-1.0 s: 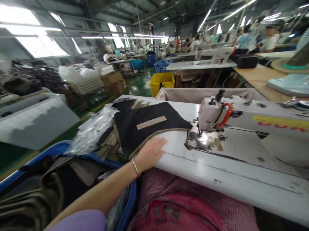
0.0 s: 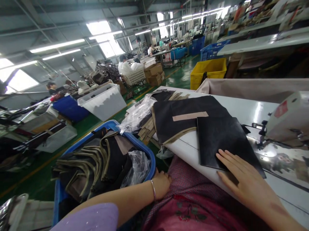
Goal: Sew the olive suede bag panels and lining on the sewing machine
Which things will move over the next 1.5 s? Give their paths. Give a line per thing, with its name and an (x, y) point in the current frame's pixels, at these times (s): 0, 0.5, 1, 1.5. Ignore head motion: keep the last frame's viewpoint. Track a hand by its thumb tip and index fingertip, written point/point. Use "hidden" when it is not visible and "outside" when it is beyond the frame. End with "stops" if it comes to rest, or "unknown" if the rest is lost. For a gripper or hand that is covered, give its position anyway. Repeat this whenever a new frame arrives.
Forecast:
blue plastic bin of fabric panels: (104, 170) (93, 171) stops
left hand: (171, 190)/(171, 181) (163, 152)/(166, 149) (153, 135)/(153, 135) (150, 146)/(149, 142)

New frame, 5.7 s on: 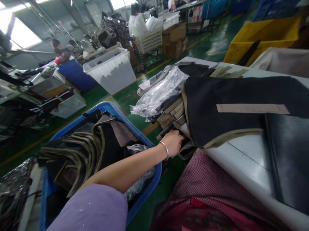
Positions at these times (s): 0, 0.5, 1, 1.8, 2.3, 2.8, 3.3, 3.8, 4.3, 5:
black notebook: (291, 160) (291, 160) (291, 160) (291, 160) outside (232, 160) (246, 164) (241, 163) (235, 162) (236, 164)
ballpoint pen: hidden hidden (164, 129) hidden hidden hidden outside outside hidden hidden
left hand: (182, 141)/(185, 143) (190, 146)/(185, 141) (162, 135)/(160, 133) (288, 221)/(275, 216) (308, 208)/(280, 159) (245, 194)/(231, 181) (267, 230)/(252, 202) (256, 211)/(248, 196) (244, 196)/(235, 182) (248, 202)/(234, 187)

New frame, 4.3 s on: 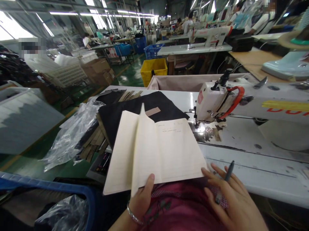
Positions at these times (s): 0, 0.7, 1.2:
ballpoint pen: (225, 182) (228, 184) (231, 177)
right hand: (206, 194)/(204, 181) (209, 192)/(206, 184) (232, 182)/(214, 162)

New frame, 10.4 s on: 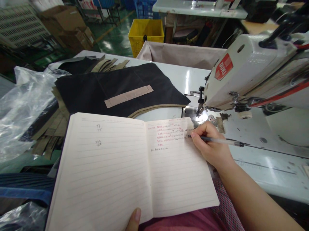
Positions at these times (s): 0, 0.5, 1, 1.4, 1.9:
ballpoint pen: (216, 140) (229, 144) (223, 189) outside (68, 197)
right hand: (193, 135)/(198, 137) (204, 135)/(209, 136) unknown

